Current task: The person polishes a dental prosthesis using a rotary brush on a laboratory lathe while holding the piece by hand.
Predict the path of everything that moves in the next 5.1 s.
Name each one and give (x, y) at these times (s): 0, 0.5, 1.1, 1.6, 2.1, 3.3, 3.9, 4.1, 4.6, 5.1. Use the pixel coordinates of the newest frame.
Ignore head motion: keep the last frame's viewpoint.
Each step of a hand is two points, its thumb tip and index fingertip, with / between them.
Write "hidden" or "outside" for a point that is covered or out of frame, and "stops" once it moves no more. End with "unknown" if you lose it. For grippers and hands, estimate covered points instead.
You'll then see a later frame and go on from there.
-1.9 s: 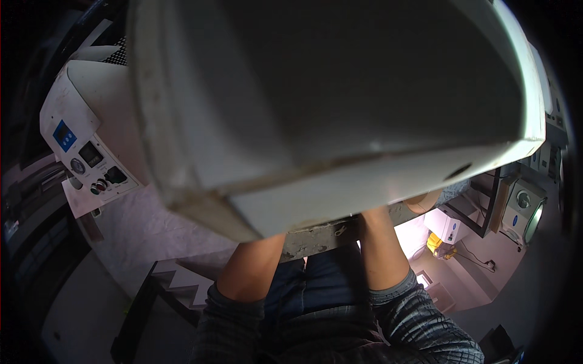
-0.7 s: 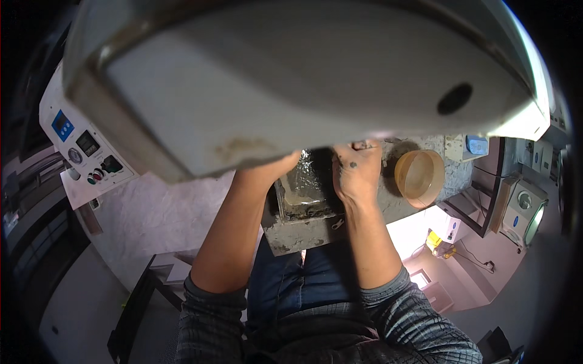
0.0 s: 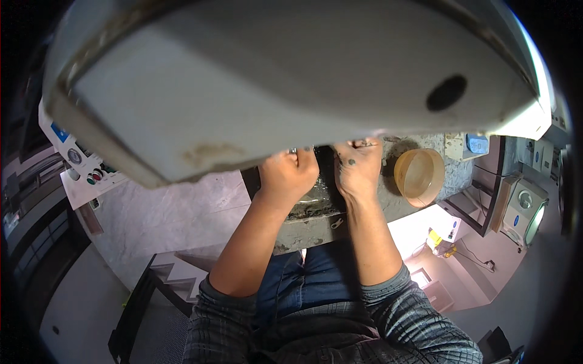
pink partial denture: hidden hidden (322, 121) (319, 120) (319, 120) (312, 121) (319, 124) (326, 128) (328, 131) (318, 117)
left hand: (294, 133)/(304, 119) (290, 129)/(297, 122) (292, 98)/(297, 98) (293, 97)/(301, 102) (300, 116)/(309, 113) (289, 127)/(302, 115) (298, 128)/(308, 115) (303, 136)/(313, 123) (310, 138)/(317, 123) (304, 127)/(311, 113)
right hand: (326, 132)/(328, 120) (329, 135)/(331, 121) (324, 129)/(326, 117) (323, 128)/(325, 117) (329, 133)/(331, 119) (320, 134)/(323, 120) (329, 133)/(330, 120) (333, 134)/(334, 120) (339, 133)/(341, 119) (331, 127)/(332, 115)

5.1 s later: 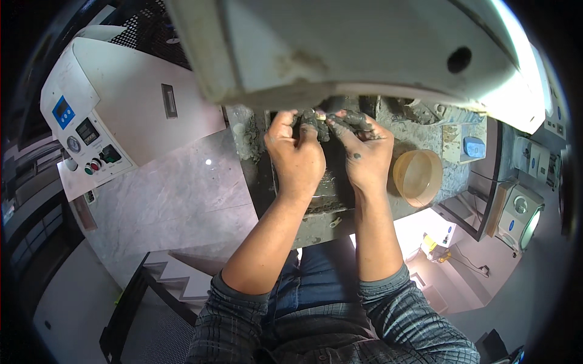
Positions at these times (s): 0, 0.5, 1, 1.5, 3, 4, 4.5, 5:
left hand: (306, 124)/(314, 111) (309, 136)/(314, 120) (296, 128)/(303, 116) (290, 132)/(301, 117) (301, 136)/(303, 121) (304, 139)/(306, 125) (302, 121)/(311, 112) (298, 110)/(303, 102)
right hand: (333, 125)/(334, 113) (332, 130)/(333, 117) (323, 128)/(323, 117) (323, 132)/(324, 119) (323, 131)/(324, 119) (327, 132)/(329, 120) (332, 126)/(332, 114) (324, 127)/(325, 116)

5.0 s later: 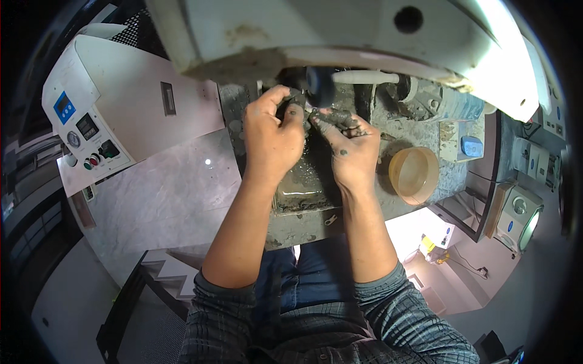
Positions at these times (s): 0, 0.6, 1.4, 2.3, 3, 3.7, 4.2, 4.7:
pink partial denture: (309, 108) (315, 111) (320, 111) (318, 112) (333, 116) (326, 107) (320, 109) (323, 115)
left hand: (293, 106)/(299, 98) (292, 120)/(302, 107) (306, 123)/(311, 110) (300, 117)/(310, 104) (320, 125)/(320, 114) (310, 122)/(316, 106) (307, 122)/(312, 105) (306, 134)/(314, 116)
right hand: (320, 124)/(320, 112) (321, 125)/(323, 112) (334, 119)/(333, 108) (329, 121)/(329, 109) (348, 128)/(347, 115) (343, 117)/(341, 106) (337, 119)/(336, 107) (337, 128)/(337, 114)

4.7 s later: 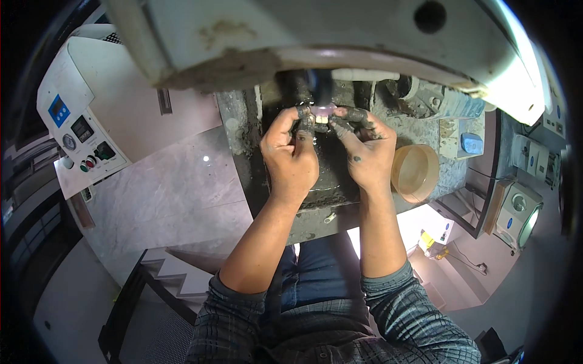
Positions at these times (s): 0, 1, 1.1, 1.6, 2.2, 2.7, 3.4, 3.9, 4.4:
pink partial denture: (322, 113) (319, 106) (321, 105) (325, 106) (334, 114) (315, 108) (334, 115) (316, 107) (318, 107)
left hand: (305, 131)/(313, 114) (308, 116)/(309, 103) (309, 115)/(310, 101) (314, 119)/(317, 106) (318, 125)/(322, 112) (301, 118)/(305, 103) (314, 128)/(319, 114) (301, 114)/(306, 99) (304, 115)/(306, 103)
right hand: (335, 125)/(336, 111) (341, 121)/(338, 105) (339, 118)/(337, 102) (343, 119)/(342, 104) (347, 128)/(347, 114) (333, 122)/(332, 107) (345, 130)/(346, 116) (330, 121)/(329, 105) (335, 119)/(332, 103)

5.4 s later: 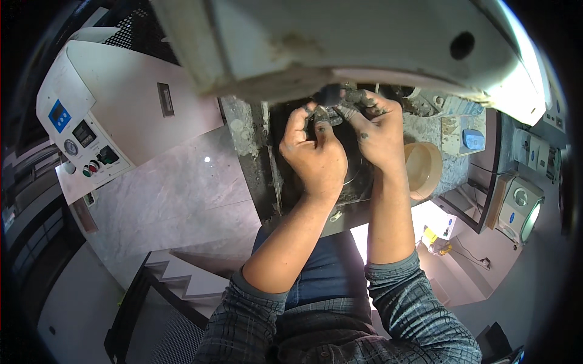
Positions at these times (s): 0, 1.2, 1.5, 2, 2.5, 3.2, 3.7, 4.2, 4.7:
pink partial denture: (332, 109) (311, 143) (319, 156) (314, 158) (467, 193) (546, 262) hidden (496, 349) outside
left hand: (314, 122)/(315, 105) (288, 162)/(289, 145) (297, 172)/(289, 156) (296, 176)/(288, 158) (434, 208)/(432, 181) (533, 280)/(541, 261) unknown
right hand: (341, 111)/(335, 96) (331, 137)/(343, 95) (310, 161)/(317, 115) (330, 181)/(328, 161) (330, 181)/(340, 158) (319, 163)/(324, 146) (302, 156)/(311, 129) (290, 161)/(310, 116) (298, 153)/(299, 134)

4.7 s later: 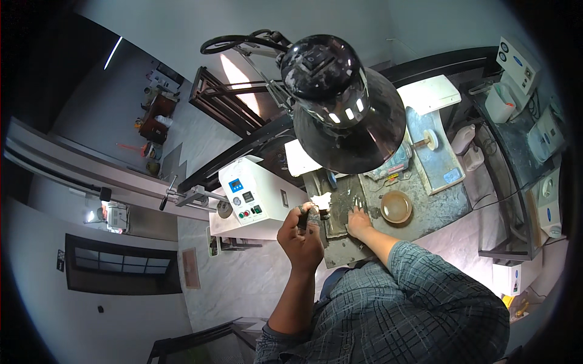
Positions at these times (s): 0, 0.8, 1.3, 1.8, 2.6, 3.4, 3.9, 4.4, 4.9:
pink partial denture: (322, 201) (307, 208) (298, 219) (299, 234) stops
left hand: (314, 213)/(312, 205) (299, 221)/(297, 218) (290, 231)/(288, 226) (293, 244)/(292, 240) (303, 239)/(301, 233) (296, 239)/(295, 232) stops
right hand: (350, 223)/(352, 214) (327, 195)/(331, 181) (343, 225)/(336, 213) (340, 205)/(333, 195) (342, 222)/(348, 201) (344, 233)/(341, 222) (336, 225)/(332, 218) (343, 238)/(337, 221) (344, 240)/(336, 226)

